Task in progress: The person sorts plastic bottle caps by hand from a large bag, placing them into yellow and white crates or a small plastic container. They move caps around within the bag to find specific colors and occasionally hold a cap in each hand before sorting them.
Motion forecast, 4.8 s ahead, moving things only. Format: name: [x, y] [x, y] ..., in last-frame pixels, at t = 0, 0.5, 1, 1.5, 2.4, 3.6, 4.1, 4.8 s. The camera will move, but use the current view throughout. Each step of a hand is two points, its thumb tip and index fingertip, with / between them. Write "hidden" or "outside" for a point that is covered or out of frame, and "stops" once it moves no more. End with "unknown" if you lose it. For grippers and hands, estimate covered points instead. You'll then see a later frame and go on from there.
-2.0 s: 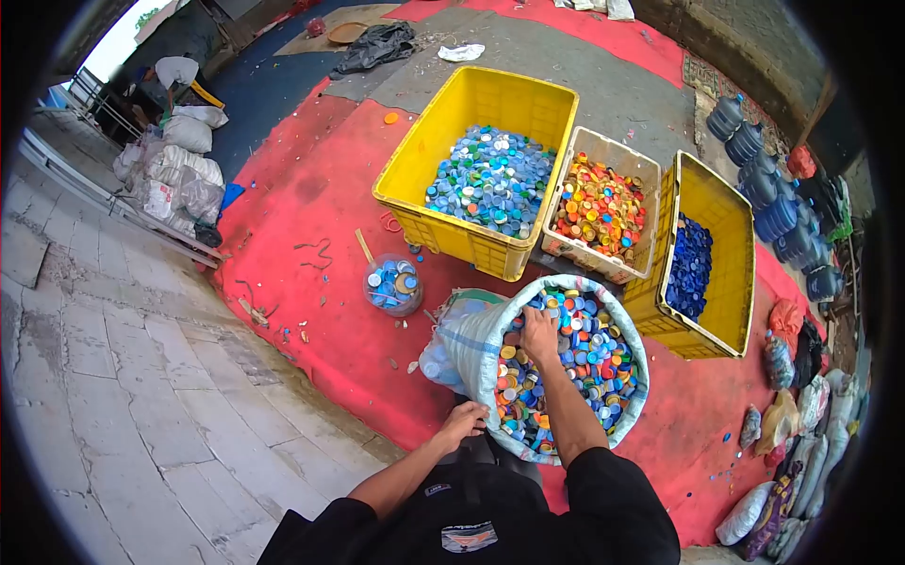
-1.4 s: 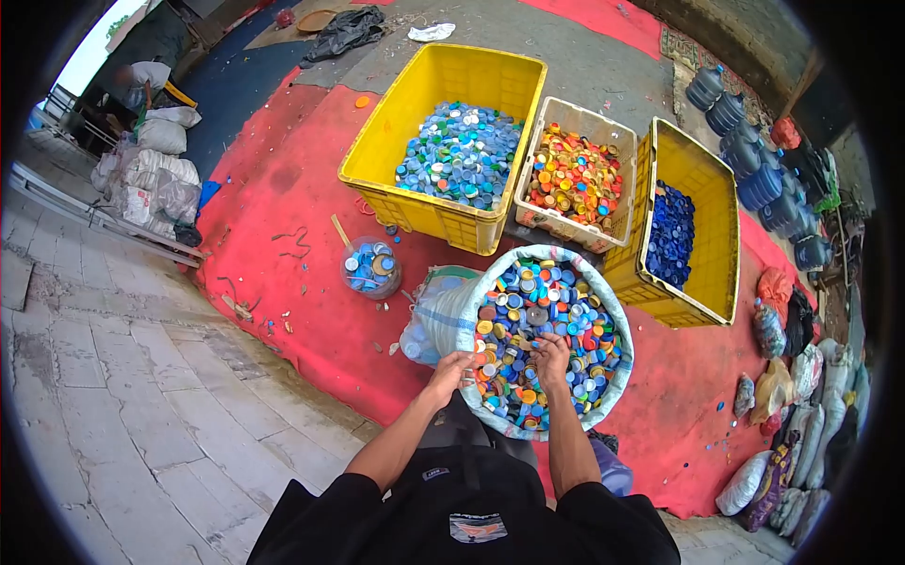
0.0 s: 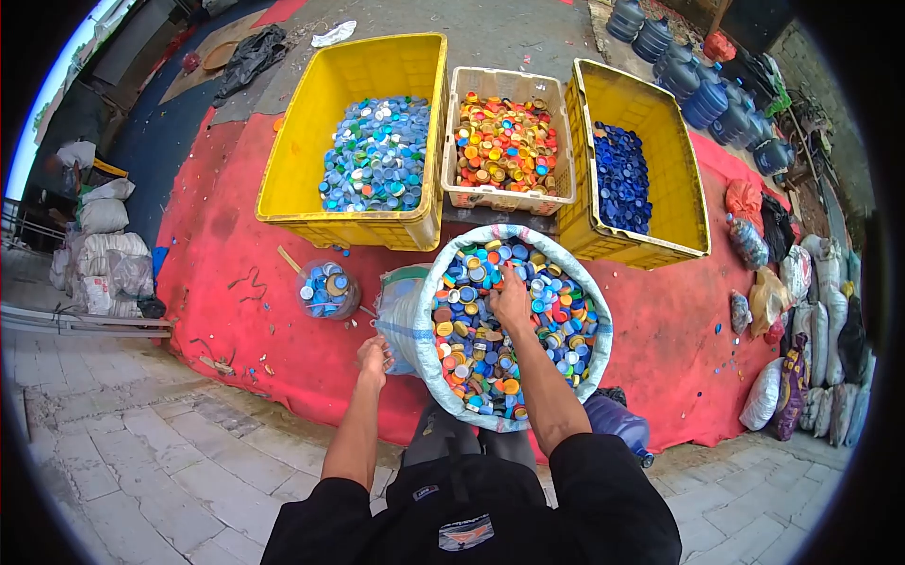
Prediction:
teal bottle caps: hidden hidden hidden hidden [458, 326] [492, 289] [387, 341] [378, 275]
blue bottle caps: hidden hidden [533, 305] [555, 350] [537, 304] [547, 372] [502, 348] [458, 296]
left hand: [381, 336]/[384, 338] [362, 330]/[351, 329] [431, 297]/[427, 302] [492, 284]/[503, 257] [464, 328]/[456, 321] [497, 294]/[486, 292] [383, 328]/[385, 326] [366, 257]/[376, 255]
right hand: [495, 290]/[502, 270] [495, 286]/[501, 271] [544, 278]/[523, 276] [570, 327]/[554, 323] [536, 315]/[541, 294] [548, 360]/[540, 350] [503, 333]/[486, 319] [458, 280]/[452, 266]

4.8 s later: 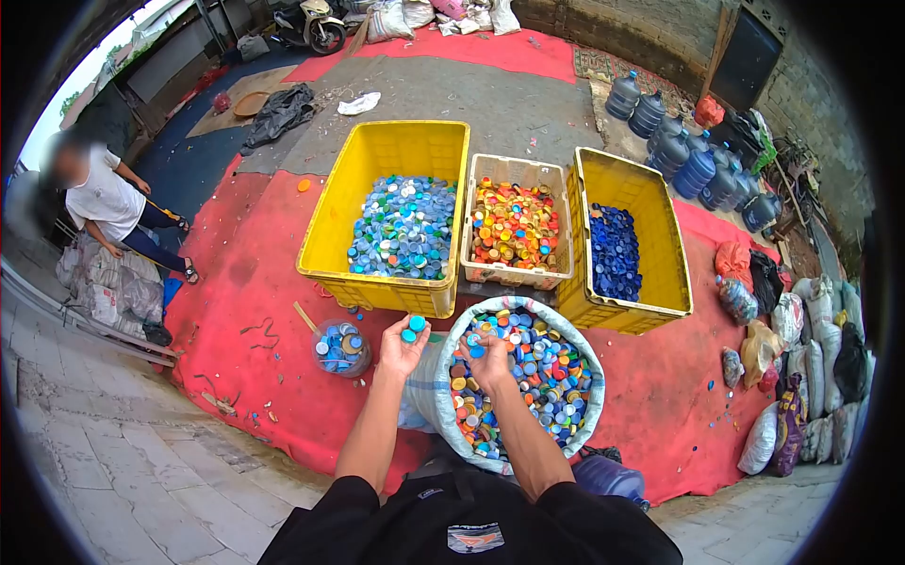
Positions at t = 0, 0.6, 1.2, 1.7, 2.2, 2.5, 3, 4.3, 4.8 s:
left hand: [404, 313]/[412, 313] [413, 307]/[428, 312] [494, 391]/[490, 389] [518, 350]/[512, 335] [518, 352]/[514, 341] [515, 350]/[509, 340] [505, 361]/[500, 356] [493, 351]/[487, 354] [495, 342]/[492, 330]
right hand: [478, 337]/[472, 326] [503, 335]/[512, 318] [560, 412]/[561, 402] [566, 422]/[569, 412] [565, 410]/[568, 398] [556, 396]/[556, 384] [514, 352]/[513, 339] [567, 349]/[572, 347] [570, 362]/[571, 355]

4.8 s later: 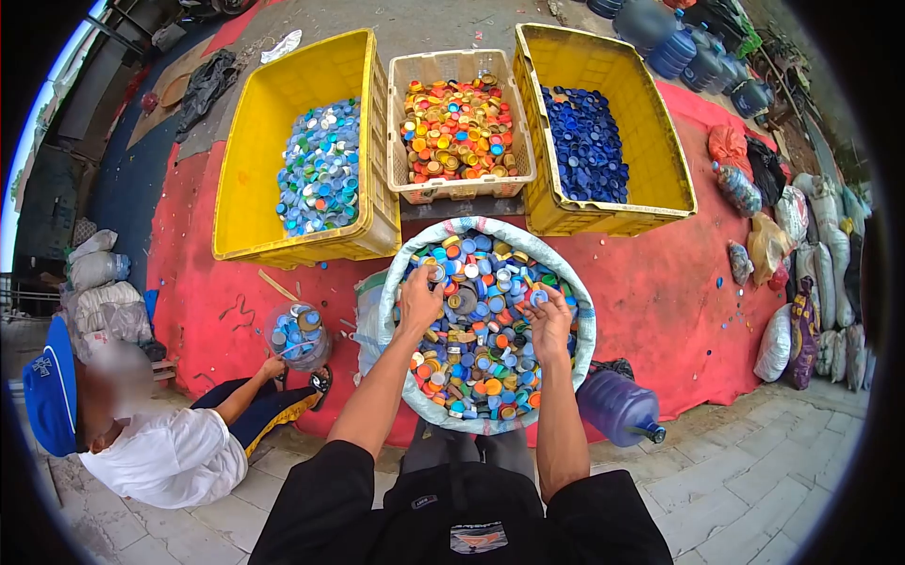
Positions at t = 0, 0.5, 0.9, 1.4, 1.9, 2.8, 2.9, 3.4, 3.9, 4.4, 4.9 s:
handful of light blue bottle caps: [539, 298] [531, 334] [510, 287] [494, 298] [475, 309] [500, 301] [497, 318] [467, 323] [445, 335] [470, 349] [507, 343]
pale blue and white bottle caps: [436, 275] [444, 286] [451, 296] [422, 333] [430, 325] [445, 310] [435, 330] [409, 322] [425, 326] [447, 325] hidden
left hand: [441, 285]/[433, 270] [473, 277]/[472, 259] [448, 286]/[458, 288] [424, 311]/[429, 314] [463, 303]/[465, 304] [443, 305]/[452, 310] [435, 309]/[446, 305] [400, 310]/[412, 304] [414, 313]/[426, 309] [452, 335]/[453, 330] [419, 316]/[416, 300]
right hand: [541, 299]/[542, 289] [542, 315]/[537, 321] [506, 290]/[509, 275] [487, 273]/[476, 256] [470, 320]/[474, 277] [497, 304]/[493, 295] [503, 299]/[489, 297] [471, 300]/[461, 302] [423, 340]/[428, 313] [455, 357]/[460, 332] [492, 344]/[495, 336]

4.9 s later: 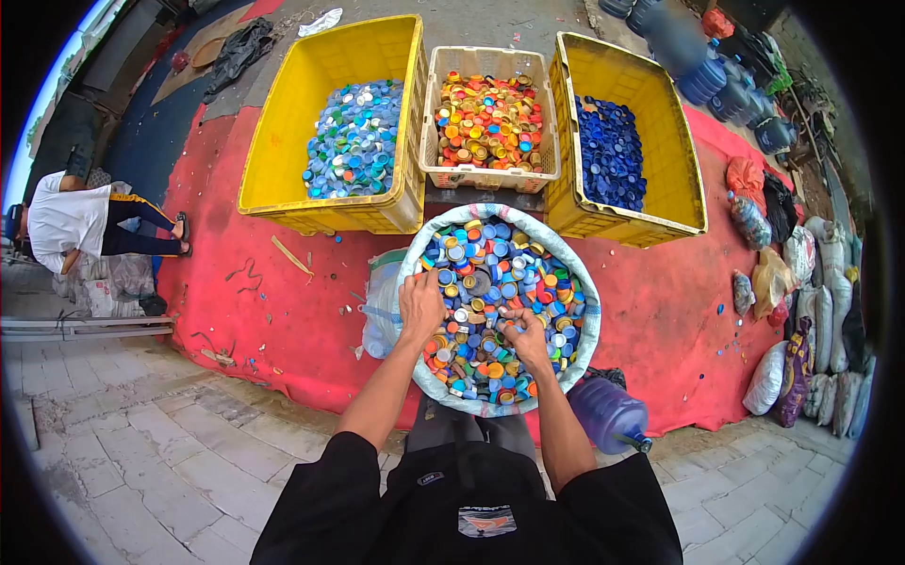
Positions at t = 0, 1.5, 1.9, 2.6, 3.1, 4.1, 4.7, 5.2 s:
handful of light blue bottle caps: [516, 326] [520, 352] [520, 354] [497, 327] [475, 303] [452, 357] hidden hidden
pale blue and white bottle caps: hidden hidden [457, 255] [430, 322] [454, 313] [410, 354] hidden hidden
left hand: [436, 290]/[435, 274] [461, 264]/[464, 238] [462, 261]/[459, 244] [427, 307]/[436, 300] [456, 300]/[464, 300] [403, 342]/[416, 335] [260, 189]/[311, 197] [386, 308]/[399, 317]
right hand: [502, 325]/[505, 319] [524, 339]/[517, 338] [523, 337]/[522, 341] [495, 257]/[508, 246] [459, 316]/[467, 291] [454, 353]/[445, 340] [369, 185]/[357, 182] [509, 339]/[511, 324]

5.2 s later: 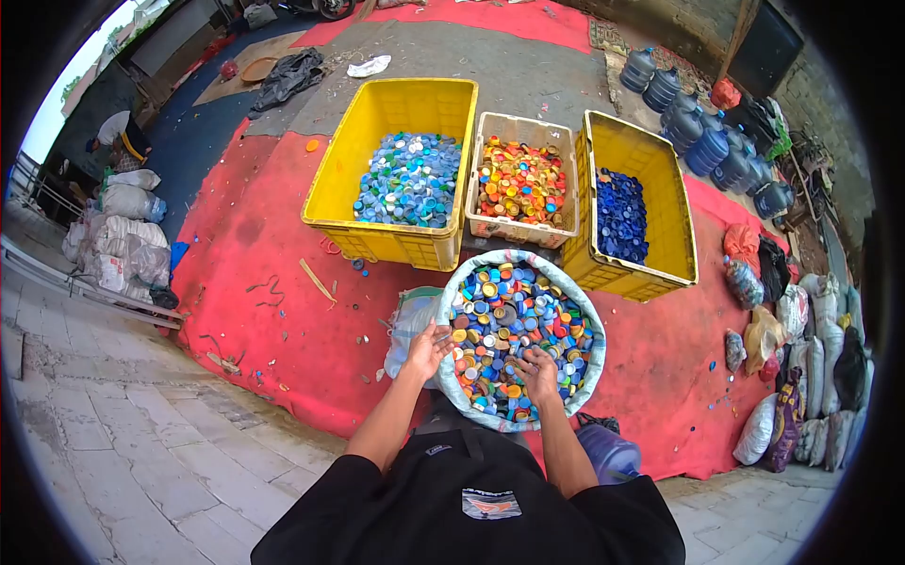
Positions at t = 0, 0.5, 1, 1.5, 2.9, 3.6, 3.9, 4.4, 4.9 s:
handful of gold bottle caps: hidden hidden hidden [509, 316] [576, 386] [567, 377] [532, 324] [531, 319] [529, 313]
handful of gold bottle caps: hidden hidden hidden hidden hidden hidden [487, 345] [468, 349] [478, 332]
left hand: [436, 320]/[444, 330] [476, 355]/[482, 369] [472, 378]/[477, 382] [478, 339]/[483, 343] [512, 335]/[503, 322] [506, 331]/[498, 323] [489, 333]/[490, 334] [477, 346]/[472, 350] [482, 333]/[472, 321]
right hand: [534, 356]/[534, 347] [537, 370]/[537, 378] [501, 318]/[504, 302] [501, 321]/[511, 304] [585, 378]/[581, 375] [571, 365]/[570, 365] [521, 323]/[528, 318] [491, 298]/[498, 274] [527, 312]/[523, 309]

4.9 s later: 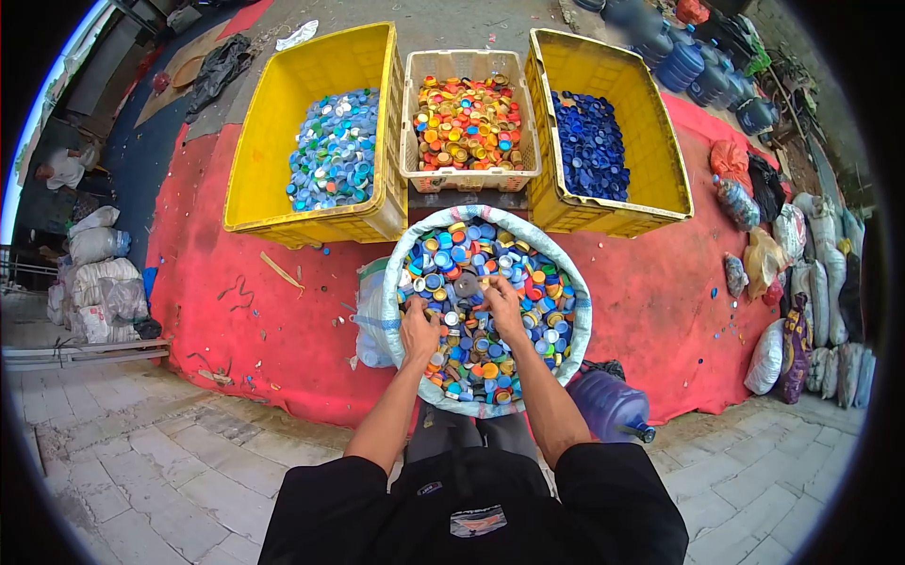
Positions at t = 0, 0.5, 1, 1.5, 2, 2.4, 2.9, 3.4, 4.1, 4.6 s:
handful of gold bottle caps: [488, 285] [519, 335] [526, 344] [527, 344] [523, 345] [503, 332] [497, 333] [505, 336] [507, 330] [496, 249]
handful of gold bottle caps: [431, 316] [441, 294] [440, 294] [447, 301] [447, 305] [469, 316] [474, 324] [464, 330] [457, 330] [453, 246]
left hand: [438, 315]/[423, 303] [450, 302]/[433, 293] [448, 299]/[434, 294] [452, 307]/[437, 296] [455, 310]/[441, 295] [483, 313]/[478, 312] [483, 316]/[484, 322] [469, 306]/[467, 313] [448, 304]/[458, 308] [441, 223]/[459, 229]
right hand: [483, 286]/[480, 281] [525, 330]/[513, 322] [532, 339]/[519, 328] [536, 339]/[520, 328] [527, 338]/[519, 333] [486, 339]/[497, 312] [482, 335]/[487, 318] [503, 325]/[506, 307] [522, 317]/[502, 312] [503, 241]/[488, 239]

